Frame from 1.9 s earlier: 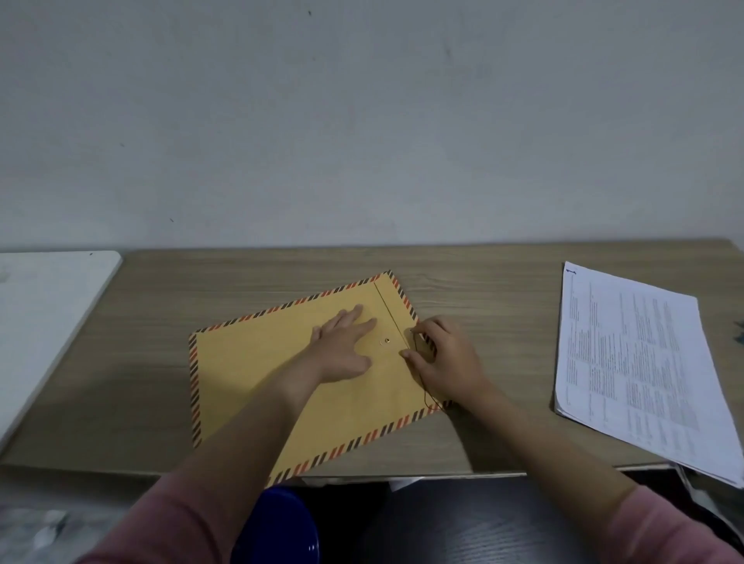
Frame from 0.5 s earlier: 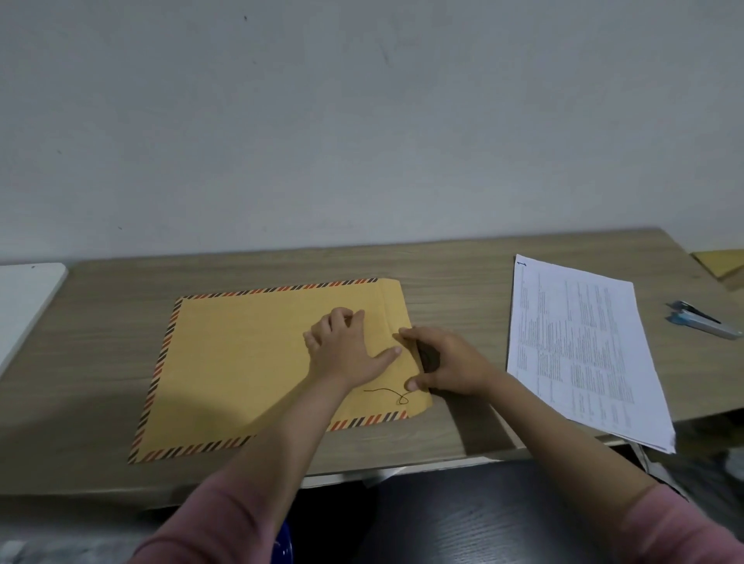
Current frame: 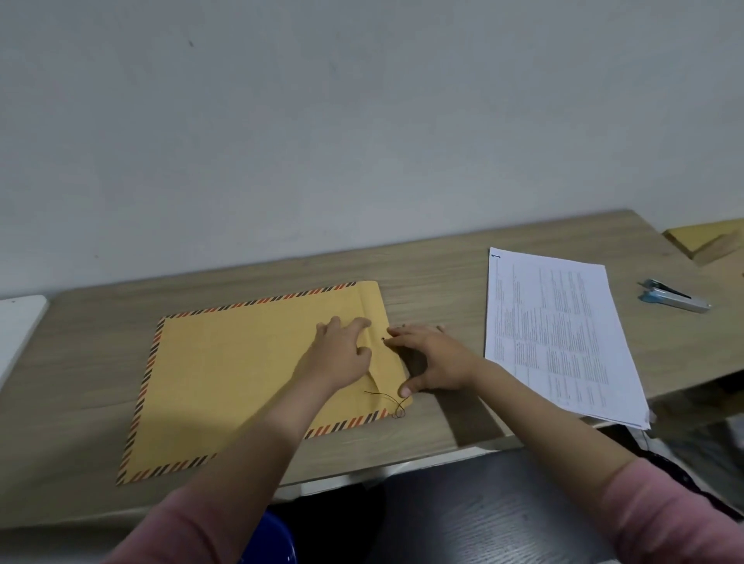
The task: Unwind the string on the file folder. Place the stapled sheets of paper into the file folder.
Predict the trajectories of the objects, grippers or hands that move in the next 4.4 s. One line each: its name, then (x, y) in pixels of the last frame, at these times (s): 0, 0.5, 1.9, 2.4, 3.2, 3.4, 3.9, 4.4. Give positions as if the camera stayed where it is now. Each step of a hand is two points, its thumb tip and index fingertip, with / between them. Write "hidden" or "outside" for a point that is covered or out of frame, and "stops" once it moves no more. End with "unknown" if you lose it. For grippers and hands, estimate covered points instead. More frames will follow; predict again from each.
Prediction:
yellow string-tie envelope with striped border: (267, 374) (266, 375) (311, 373) (308, 381) (317, 353) (318, 351) stops
stapled printed sheets of paper: (556, 329) (556, 329) (522, 324) (552, 307) (513, 306) (503, 305) (499, 314) (499, 315)
left hand: (365, 347)/(366, 320) (384, 361)/(364, 345) (413, 340)/(395, 328) (414, 340)/(397, 316) (414, 361)/(419, 331) (419, 364)/(415, 327) (413, 367)/(416, 325) (409, 356)/(410, 314)
right hand: (397, 392)/(385, 336) (425, 346)/(417, 316) (567, 289)/(573, 266) (615, 273)/(598, 242) (579, 268)/(556, 250) (572, 276)/(550, 256) (560, 289)/(546, 263) (555, 298)/(546, 271)

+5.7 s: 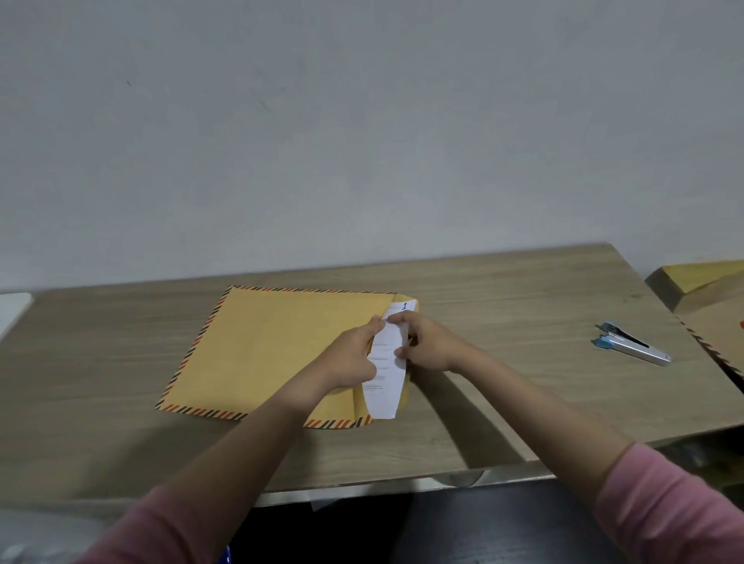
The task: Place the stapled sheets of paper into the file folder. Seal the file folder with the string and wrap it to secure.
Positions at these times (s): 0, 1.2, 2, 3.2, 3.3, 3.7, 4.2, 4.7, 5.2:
yellow string-tie envelope with striped border: (296, 352) (289, 352) (292, 351) (281, 365) (279, 365) (275, 368) (268, 379) (310, 440) (320, 432)
left hand: (367, 368)/(380, 317) (377, 363)/(378, 320) (364, 377)/(372, 329) (380, 389)/(372, 335) (380, 388)/(370, 333) (353, 384)/(351, 341) (353, 384)/(338, 339) (321, 399)/(312, 356) (316, 382)/(286, 330)
right hand: (398, 352)/(392, 320) (393, 370)/(401, 341) (423, 378)/(410, 376) (394, 351)/(394, 347) (387, 350)/(386, 341) (369, 373)/(371, 350) (379, 357)/(378, 354) (353, 327)/(352, 320) (336, 339)/(338, 332)

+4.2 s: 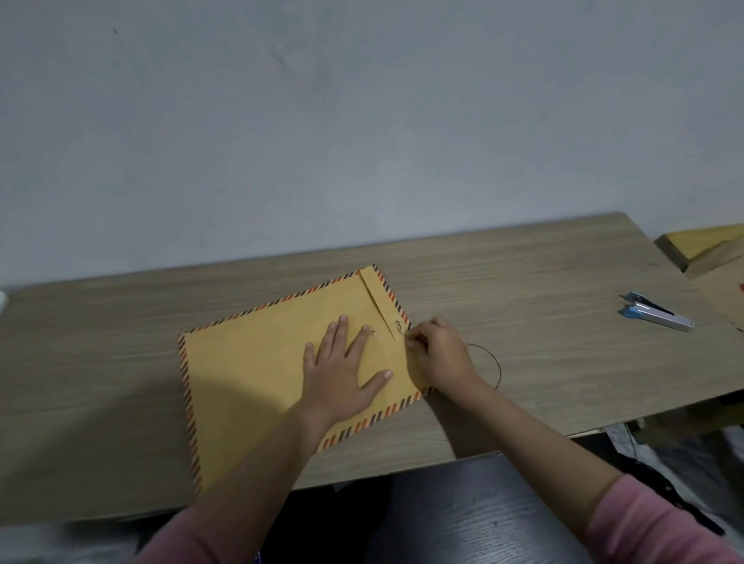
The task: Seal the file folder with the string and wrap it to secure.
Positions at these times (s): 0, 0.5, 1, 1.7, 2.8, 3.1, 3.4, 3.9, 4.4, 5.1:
yellow string-tie envelope with striped border: (296, 370) (347, 429) (357, 420) (357, 420) (356, 421) (357, 422) (353, 429) (345, 441) stops
left hand: (388, 370)/(365, 324) (359, 388)/(340, 342) (351, 370)/(309, 317) (351, 370)/(309, 316) (352, 371)/(320, 305) (348, 374)/(320, 306) (336, 391)/(309, 319) (328, 405)/(311, 329) stops
right hand: (411, 340)/(409, 336) (380, 310)/(377, 303) (363, 324)/(363, 316) (364, 322)/(366, 321) (363, 363)/(364, 341) (347, 368)/(344, 339) (330, 339)/(329, 342) (325, 324)/(329, 315) (344, 324)/(350, 315) (324, 307)/(328, 305)

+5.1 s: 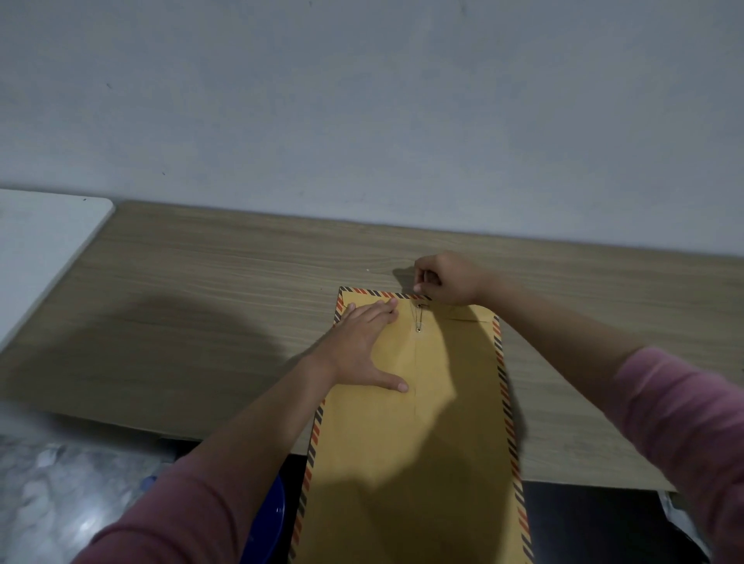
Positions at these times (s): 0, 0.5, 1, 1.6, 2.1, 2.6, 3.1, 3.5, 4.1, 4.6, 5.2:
left hand: (408, 387)/(398, 308) (407, 386)/(398, 307) (411, 385)/(398, 307) (412, 385)/(397, 307) (411, 385)/(397, 306) (412, 385)/(398, 308) (413, 386)/(401, 305) (414, 384)/(414, 291) (413, 385)/(414, 291) (409, 386)/(398, 299) (406, 383)/(395, 308)
right hand: (417, 287)/(420, 286) (410, 298)/(419, 291) (440, 302)/(445, 303) (448, 294)/(450, 292) (404, 294)/(416, 288) (433, 298)/(445, 298) (440, 352)/(431, 332) (450, 333)/(440, 322) (426, 353)/(426, 345) (401, 322)/(400, 319) (407, 302)/(414, 300)

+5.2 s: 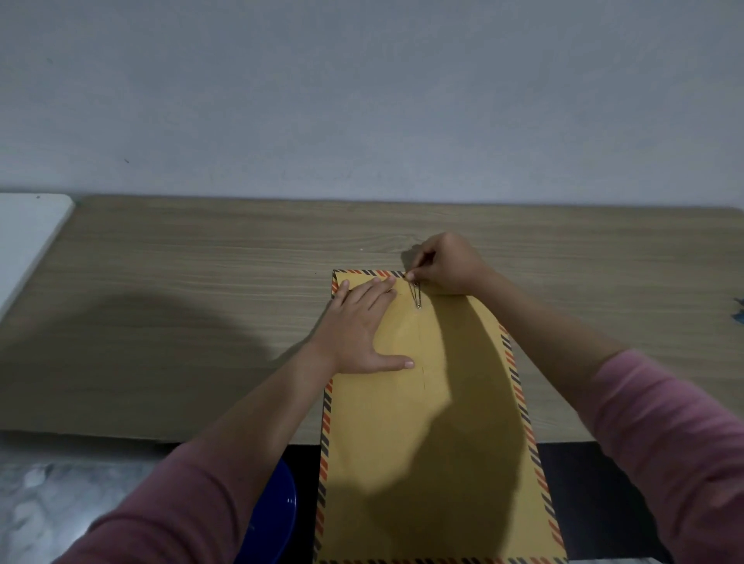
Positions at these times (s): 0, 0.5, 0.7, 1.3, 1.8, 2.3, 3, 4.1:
right hand: (406, 280)/(414, 276) (421, 276)/(429, 274) (441, 283)/(449, 285) (397, 277)/(408, 270) (429, 274)/(442, 275) (417, 263)/(431, 259) (406, 271)/(422, 265) (431, 305)/(432, 304)

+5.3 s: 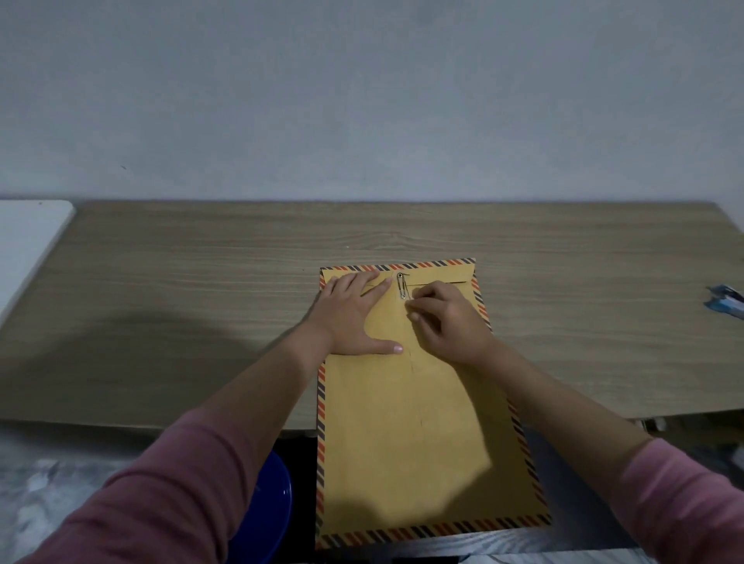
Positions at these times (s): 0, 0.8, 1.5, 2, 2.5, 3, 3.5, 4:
yellow string-tie envelope with striped border: (413, 391) (414, 390) (412, 390) (411, 388) (349, 329) (204, 255) (186, 310) (195, 301)
left hand: (402, 345)/(390, 274) (377, 325)/(359, 285) (377, 326)/(361, 288) (378, 316)/(360, 279) (382, 134)/(398, 97) (46, 120)/(7, 5) (142, 278)/(119, 238) (165, 285)/(150, 242)
right hand: (415, 316)/(409, 306) (447, 307)/(450, 282) (438, 313)/(460, 287) (468, 314)/(472, 276) (466, 129)/(423, 140) (340, 227)/(375, 165) (238, 282)/(262, 244) (199, 293)/(241, 252)

